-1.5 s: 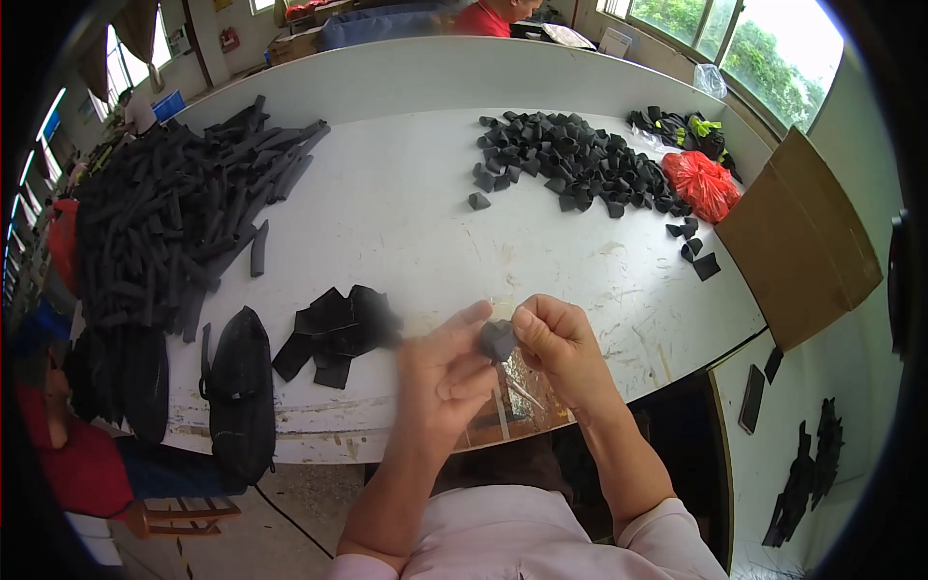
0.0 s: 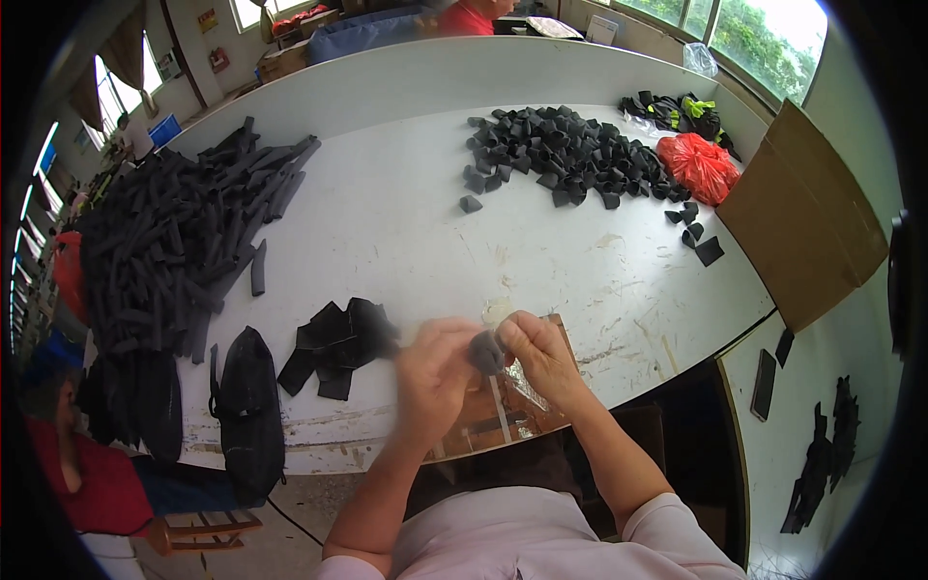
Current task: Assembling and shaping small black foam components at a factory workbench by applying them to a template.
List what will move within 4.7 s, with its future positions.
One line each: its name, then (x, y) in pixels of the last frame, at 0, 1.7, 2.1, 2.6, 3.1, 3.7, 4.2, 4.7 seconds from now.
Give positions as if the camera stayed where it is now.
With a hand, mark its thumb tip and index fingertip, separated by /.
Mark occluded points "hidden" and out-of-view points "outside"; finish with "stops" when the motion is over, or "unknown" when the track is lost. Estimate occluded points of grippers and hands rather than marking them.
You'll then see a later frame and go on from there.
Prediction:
black fabric sleeve piece: (487, 352) (494, 353) (467, 348) (541, 289) (625, 448) hidden hidden hidden
black fabric sleeve piece: hidden hidden hidden hidden (324, 313) (434, 405) (478, 410) (468, 409)
left hand: (479, 349)/(473, 333) (482, 341)/(486, 321) (425, 336)/(433, 334) (432, 354)/(431, 350) (340, 325)/(331, 322) (393, 401)/(411, 385) (450, 422)/(453, 408) (457, 416)/(460, 414)
right hand: (495, 335)/(496, 346) (477, 378)/(487, 348) (473, 376)/(497, 374) (528, 343)/(528, 348) (612, 454)/(608, 473) (442, 445)/(440, 417) (480, 413)/(483, 406) (480, 426)/(484, 406)

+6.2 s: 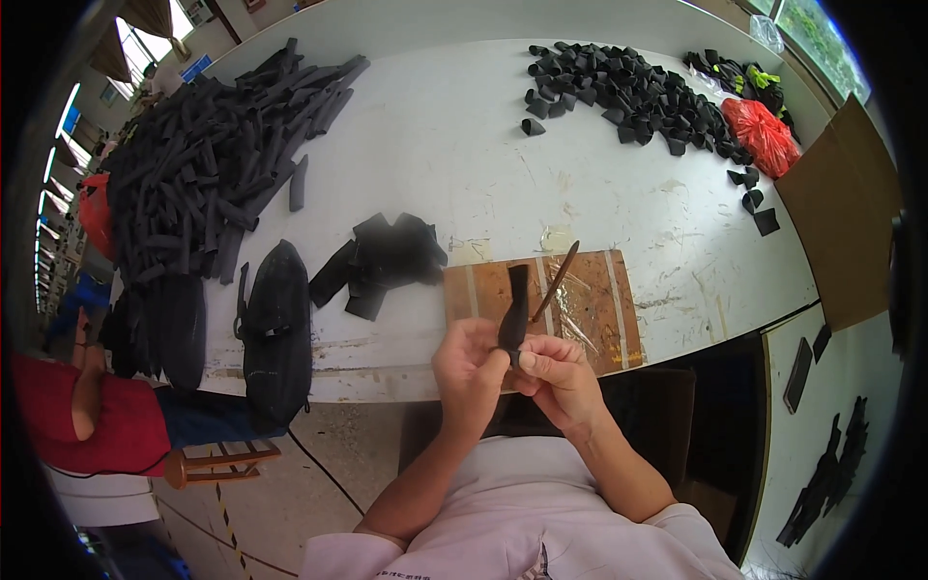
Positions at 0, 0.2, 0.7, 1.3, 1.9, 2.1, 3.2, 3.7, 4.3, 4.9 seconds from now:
black fabric sleeve piece: (513, 316) (510, 319) (540, 380) (568, 324) (578, 290) (553, 286) (535, 268) (549, 270) (566, 274) (550, 276)
left hand: (499, 354)/(493, 327) (485, 353)/(483, 330) (531, 405)/(545, 363) (540, 320)/(542, 285) (552, 275)/(548, 237) (546, 291)/(540, 253) (504, 264)/(510, 263) (575, 276)/(569, 271) (579, 291)/(578, 281) (564, 266)/(573, 270)
right hand: (525, 358)/(524, 360) (524, 353)/(521, 359) (556, 364)/(552, 371) (592, 298)/(592, 309) (568, 244)/(566, 267) (555, 262)/(556, 283) (549, 298)/(573, 296) (550, 303)/(552, 283) (548, 310)/(549, 296) (542, 310)/(552, 301)

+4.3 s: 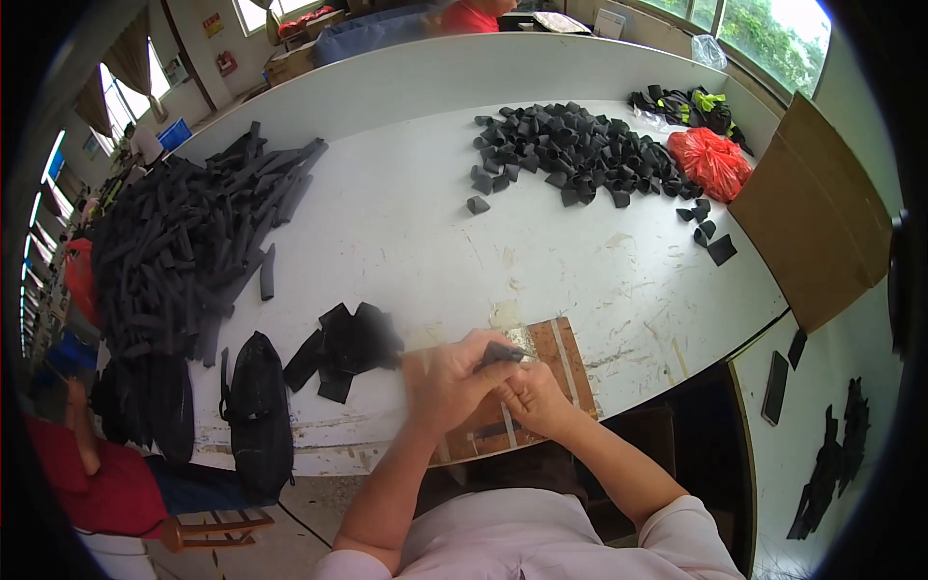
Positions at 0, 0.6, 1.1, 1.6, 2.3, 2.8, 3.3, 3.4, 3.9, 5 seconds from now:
black fabric sleeve piece: (500, 355) (485, 359) (499, 365) (471, 352) (472, 358) (476, 360) (629, 364) (634, 413) hidden hidden
black fabric sleeve piece: hidden hidden hidden hidden hidden hidden (333, 323) (341, 321) (431, 370) (481, 432)
left hand: (511, 371)/(512, 361) (487, 356)/(499, 355) (501, 355)/(503, 349) (426, 342)/(441, 334) (449, 345)/(465, 341) (461, 349)/(473, 346) (341, 323)/(317, 327) (343, 321)/(325, 324) (392, 396)/(393, 382) (458, 432)/(461, 431)
right hand: (489, 388)/(489, 376) (487, 387)/(495, 378) (490, 387)/(498, 379) (488, 376)/(508, 378) (486, 383)/(509, 380) (486, 377)/(506, 380) (614, 391)/(602, 416) (620, 431)/(613, 453) (532, 451)/(525, 445) (507, 435)/(501, 422)

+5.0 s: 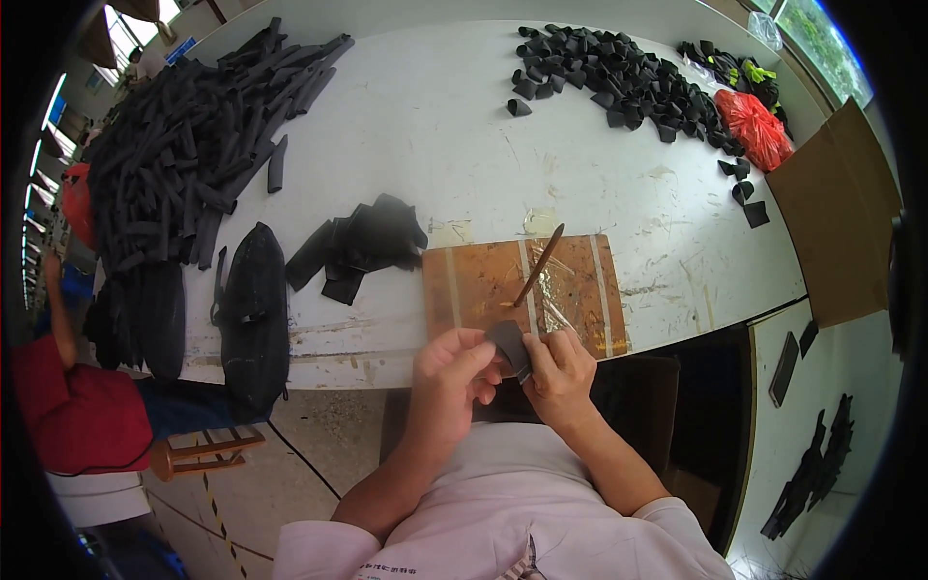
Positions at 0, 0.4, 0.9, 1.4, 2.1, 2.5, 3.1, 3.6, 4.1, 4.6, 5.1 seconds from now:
black fabric sleeve piece: (509, 348) (483, 315) (479, 300) (487, 312) (497, 343) (501, 320) (533, 235) (541, 275) (525, 267) (504, 253) (540, 260)
left hand: (487, 344)/(489, 343) (494, 357)/(490, 351) (470, 349)/(465, 328) (455, 340)/(455, 325) (493, 358)/(487, 328) (479, 341)/(473, 322) (503, 223)/(537, 192) (520, 249)/(525, 217) (502, 248)/(513, 233) (509, 266)/(512, 253) (549, 266)/(546, 259)
right hand: (534, 355)/(531, 339) (501, 371)/(509, 341) (507, 348)/(505, 335) (489, 340)/(488, 348) (511, 354)/(517, 350) (513, 341)/(520, 339) (568, 216)/(564, 245) (548, 233)/(544, 261) (539, 243)/(535, 269) (525, 294)/(540, 258) (526, 292)/(533, 282)

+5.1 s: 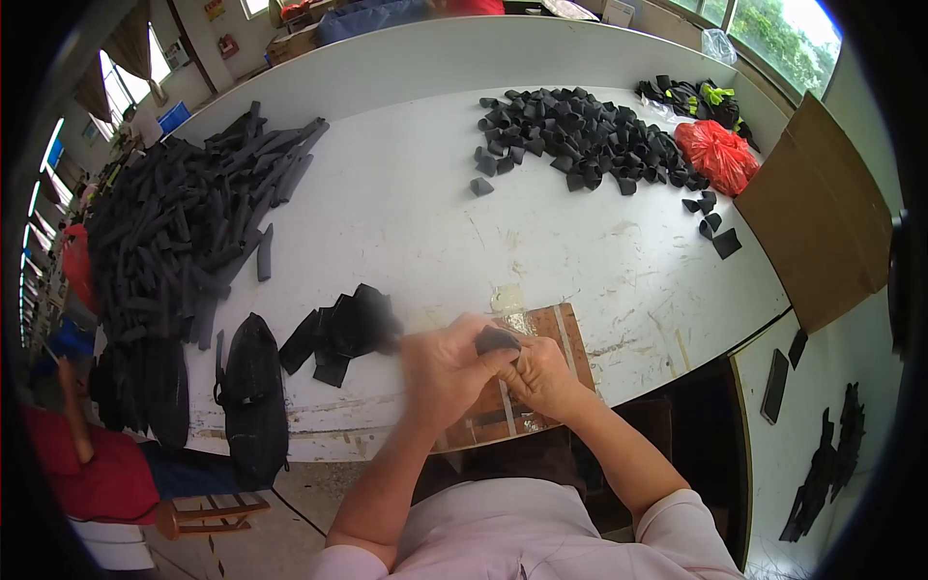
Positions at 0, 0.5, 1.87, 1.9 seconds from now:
black fabric sleeve piece: (496, 342) (496, 354) (643, 426) (642, 433)
left hand: (503, 348)/(499, 343) (498, 353)/(505, 334) (305, 334)/(294, 323) (304, 334)/(295, 326)
right hand: (487, 372)/(494, 361) (485, 373)/(492, 359) (636, 432)/(626, 453) (629, 441)/(622, 460)

